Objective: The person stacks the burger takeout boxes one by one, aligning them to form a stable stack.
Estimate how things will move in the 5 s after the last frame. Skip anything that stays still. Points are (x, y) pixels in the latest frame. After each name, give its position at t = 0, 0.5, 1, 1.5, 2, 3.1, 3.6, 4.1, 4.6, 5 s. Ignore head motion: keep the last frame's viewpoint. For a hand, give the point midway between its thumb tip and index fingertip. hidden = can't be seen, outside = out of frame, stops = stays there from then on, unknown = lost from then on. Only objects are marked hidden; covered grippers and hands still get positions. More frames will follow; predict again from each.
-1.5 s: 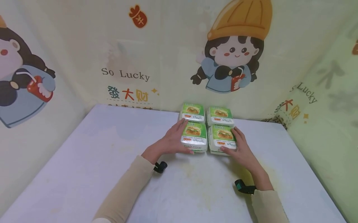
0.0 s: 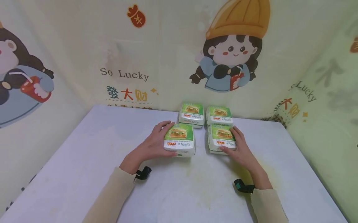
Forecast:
green and white burger box: (180, 139) (169, 138) (165, 139) (165, 141) stops
left hand: (175, 139) (165, 138) (161, 139) (162, 142) (162, 139) stops

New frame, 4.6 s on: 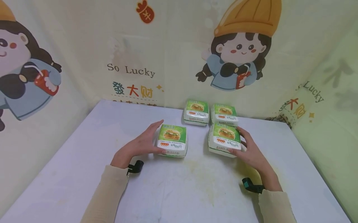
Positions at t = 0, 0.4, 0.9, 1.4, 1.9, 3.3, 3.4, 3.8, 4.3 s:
green and white burger box: (172, 140) (172, 140) (172, 140) (172, 141) hidden (171, 151) stops
green and white burger box: (225, 139) (223, 135) (218, 127) (209, 126) (198, 128) (174, 130) stops
right hand: (234, 138) (232, 134) (228, 126) (219, 125) (206, 129) (179, 132) stops

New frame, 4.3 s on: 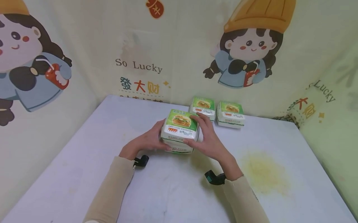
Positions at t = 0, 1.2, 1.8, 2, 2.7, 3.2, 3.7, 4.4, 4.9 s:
left hand: (173, 134) (170, 124) (170, 124) unknown
right hand: (187, 129) (191, 125) (212, 117) (218, 114) (231, 111) (234, 110) (234, 108) (233, 112) (234, 115)

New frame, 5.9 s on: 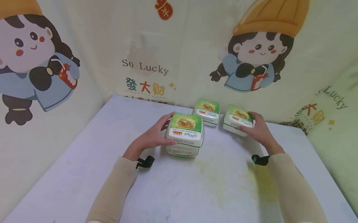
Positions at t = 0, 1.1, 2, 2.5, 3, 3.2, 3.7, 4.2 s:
green and white burger box: (238, 120) (240, 116) (238, 113) (234, 112) (226, 111) (223, 111) (214, 111) (207, 112)
right hand: (245, 118) (247, 113) (242, 112) (238, 110) (231, 108) (228, 108) (219, 109) (212, 111)

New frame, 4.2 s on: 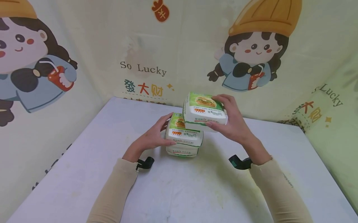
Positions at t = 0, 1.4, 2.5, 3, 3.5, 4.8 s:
green and white burger box: (205, 111) (189, 114) (187, 116) stops
right hand: (210, 110) (193, 115) (195, 116) (194, 117) (195, 117) (219, 106)

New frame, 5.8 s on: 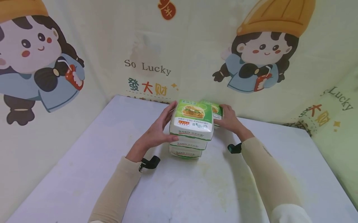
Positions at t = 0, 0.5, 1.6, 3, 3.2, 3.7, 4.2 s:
green and white burger box: (215, 113) (217, 115) (218, 109) (229, 96) (229, 93) (226, 89) (219, 91)
right hand: (216, 112) (217, 112) (222, 105) (236, 90) (236, 88) (232, 84) (227, 84)

